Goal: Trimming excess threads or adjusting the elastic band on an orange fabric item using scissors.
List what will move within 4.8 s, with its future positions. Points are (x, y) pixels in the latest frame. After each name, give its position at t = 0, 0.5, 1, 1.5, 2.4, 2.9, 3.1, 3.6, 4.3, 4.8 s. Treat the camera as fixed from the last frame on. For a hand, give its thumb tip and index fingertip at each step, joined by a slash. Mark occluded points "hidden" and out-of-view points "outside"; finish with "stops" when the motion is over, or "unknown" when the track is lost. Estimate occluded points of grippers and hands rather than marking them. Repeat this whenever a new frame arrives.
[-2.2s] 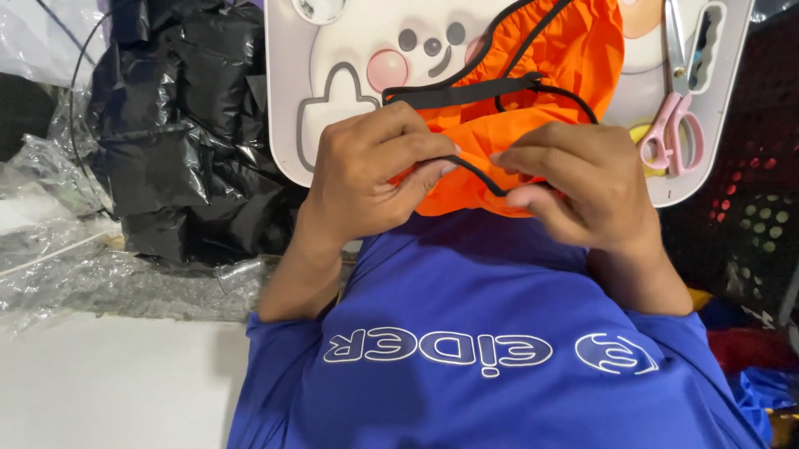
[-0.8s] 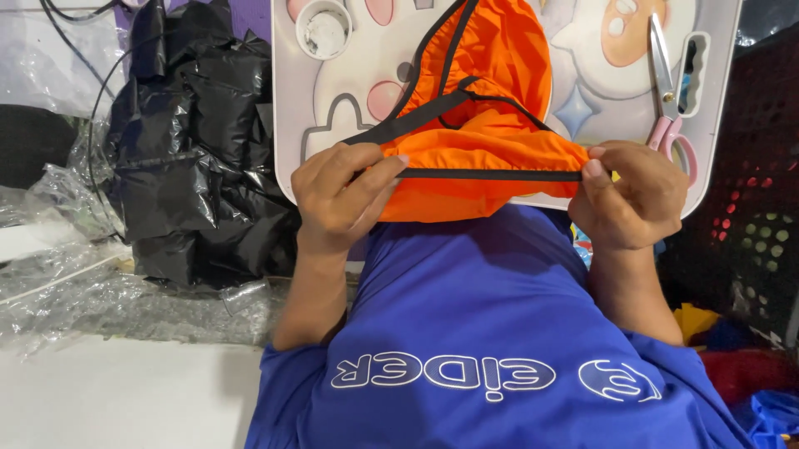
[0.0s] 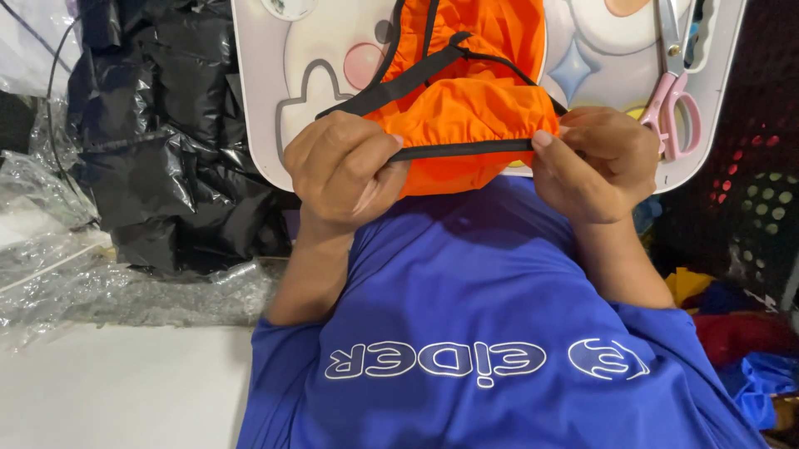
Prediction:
orange fabric item with black elastic trim: (464, 97) (474, 98) (462, 107) (464, 107) (487, 97) (491, 101) (482, 97) (471, 113) (474, 115) (474, 108)
left hand: (368, 135)/(393, 142) (431, 120)/(442, 138) (388, 125)/(394, 150) (364, 120)/(386, 144) (499, 171)/(496, 128) (480, 156)/(475, 151) (484, 161)/(487, 155) (486, 167)/(489, 145) (486, 167)/(483, 148) (495, 165)/(497, 127)
right hand: (549, 129)/(545, 131) (547, 131)/(546, 140) (573, 129)/(564, 141) (569, 142)/(558, 141) (546, 144)/(550, 162) (519, 164)/(511, 149) (505, 165)/(520, 155) (498, 171)/(517, 151) (574, 147)/(565, 143) (523, 144)/(526, 143)

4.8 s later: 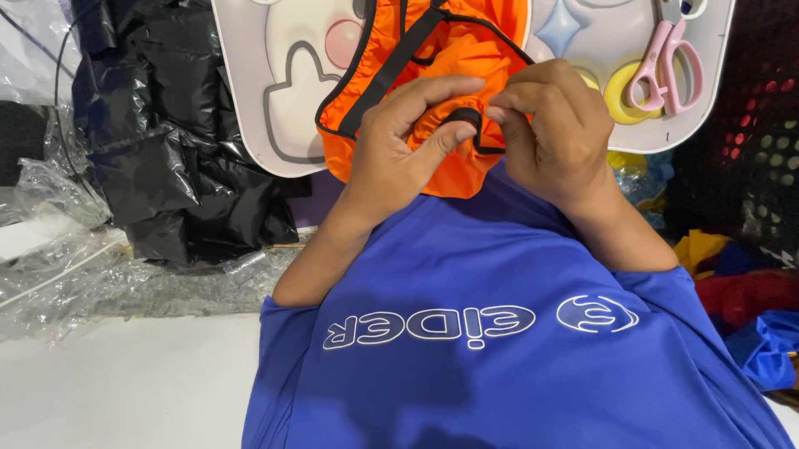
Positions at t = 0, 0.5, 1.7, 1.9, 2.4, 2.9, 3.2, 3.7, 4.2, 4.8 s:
orange fabric item with black elastic trim: (447, 65) (449, 63) (467, 68) (463, 67) (453, 64) (449, 62) (448, 60) (448, 59) (448, 61) (440, 59)
pink-handled scissors: (669, 25) (669, 25) (671, 32) (658, 73) (538, 159) (534, 152) (531, 146) (532, 144) (545, 137) (655, 3)
left hand: (474, 124)/(474, 83) (475, 121)/(461, 121) (474, 121)/(463, 103) (469, 117)/(453, 103) (446, 98)/(435, 84) (447, 102)/(437, 84) (449, 101)/(440, 89) (448, 103)/(437, 85) (444, 101)/(434, 85) (414, 95)/(405, 78)
right hand: (501, 99)/(506, 98) (517, 93)/(513, 93) (654, 101)/(656, 86) (616, 177)/(625, 129) (559, 235)/(571, 186) (556, 222)/(564, 179) (551, 220)/(562, 177) (551, 218)/(559, 176) (557, 201)/(568, 172) (663, 65)/(680, 65)

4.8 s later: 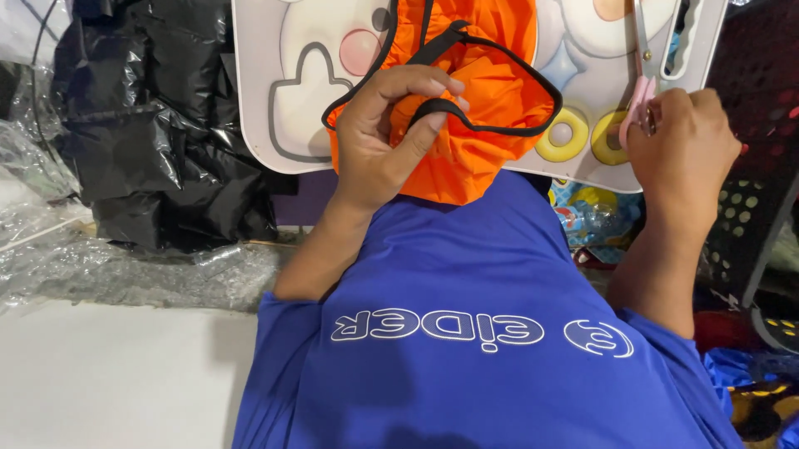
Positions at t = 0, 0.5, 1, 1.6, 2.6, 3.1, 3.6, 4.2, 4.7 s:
orange fabric item with black elastic trim: (472, 81) (447, 76) (443, 61) (464, 46) (477, 33) (469, 16) (454, 5) outside (470, 26)
left hand: (441, 111)/(437, 94) (420, 111)/(405, 108) (430, 84)/(409, 90) (475, 39)/(464, 24) outside outside outside outside outside
right hand: (646, 118)/(661, 120) (574, 103)/(606, 91) (496, 73)/(490, 91) (530, 45)/(527, 55) (547, 15)/(542, 12) outside outside outside outside

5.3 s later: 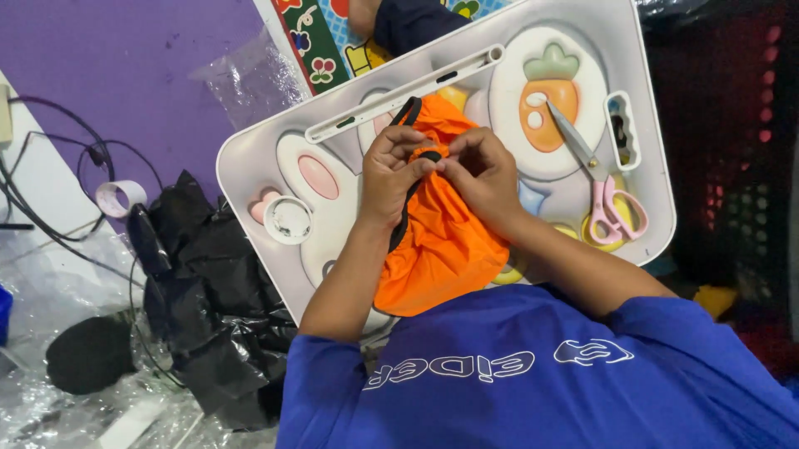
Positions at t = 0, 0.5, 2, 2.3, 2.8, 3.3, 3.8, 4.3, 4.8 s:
orange fabric item with black elastic trim: (437, 218) (428, 209) (438, 215) (438, 219) (445, 232) (445, 251) (445, 250) (448, 248) (439, 258)
pink-handled scissors: (594, 167) (594, 167) (594, 167) (594, 167) (594, 167) (594, 167) (594, 167) (594, 167) (594, 146)
left hand: (435, 159)/(419, 136) (441, 154)/(425, 138) (436, 154)/(433, 145) (437, 158)/(433, 151) (448, 186)/(440, 179) (446, 205)/(446, 210) (455, 213)/(454, 218) (448, 208)/(438, 198) (434, 216)/(422, 207)
right hand: (440, 156)/(454, 147) (438, 145)/(450, 147) (451, 145)/(450, 154) (451, 155)/(455, 152) (459, 182)/(454, 182) (463, 204)/(462, 209) (477, 202)/(481, 210) (556, 184)/(571, 185) (603, 213)/(626, 199)

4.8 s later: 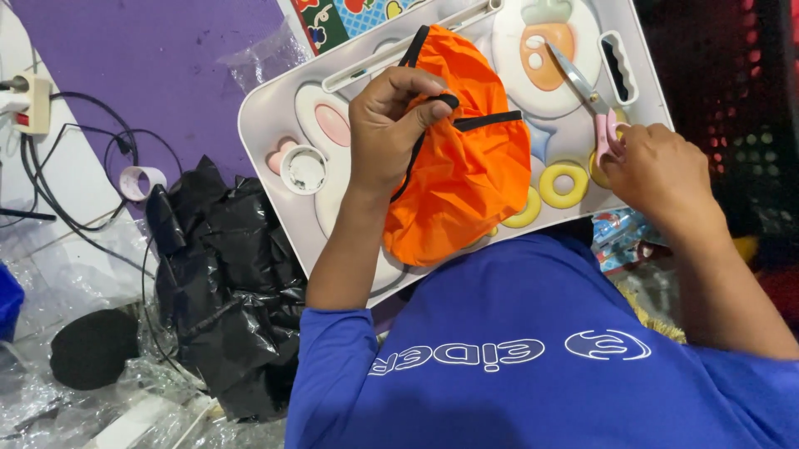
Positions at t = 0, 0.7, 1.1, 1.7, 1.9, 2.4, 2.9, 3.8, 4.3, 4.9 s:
orange fabric item with black elastic trim: (454, 150) (452, 152) (440, 152) stops
pink-handled scissors: (594, 100) (550, 138) (525, 155) (523, 155) (526, 155) (537, 142) (524, 152) (543, 143) (524, 156) (526, 156)
right hand: (611, 161)/(631, 146) (565, 210)/(568, 184) (544, 226)/(554, 184) (544, 219)/(548, 181) (546, 213)/(552, 180) (546, 217)/(562, 178) (540, 208)/(562, 183) (544, 210)/(570, 177) (539, 217)/(565, 188) (543, 210)/(570, 191)

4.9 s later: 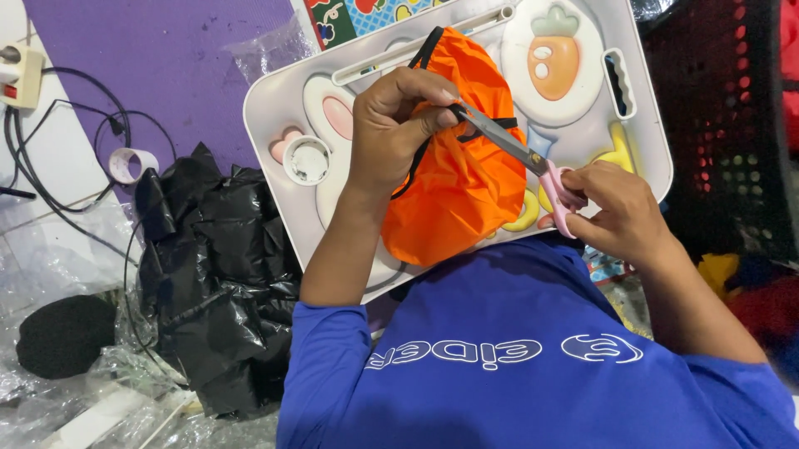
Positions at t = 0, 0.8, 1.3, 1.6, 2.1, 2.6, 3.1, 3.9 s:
orange fabric item with black elastic trim: (454, 152) (456, 152) (455, 150) (454, 149) (461, 149) (471, 148) (466, 152) (467, 157)
pink-handled scissors: (536, 161) (537, 160) (543, 157) (583, 97) (588, 102) (576, 92) stops
left hand: (455, 114)/(446, 102) (456, 116)/(447, 104) (457, 115)/(447, 104) (459, 109)/(454, 89) (460, 109)/(466, 93) (470, 116)/(466, 118) (457, 134)/(465, 137) (446, 136)/(460, 138)
right hand: (542, 218)/(569, 200) (555, 206)/(565, 195) (545, 223)/(565, 192) (593, 165)/(607, 144) (609, 138)/(625, 145) (569, 134)/(593, 116) (525, 125)/(520, 132) (522, 133)/(532, 133)

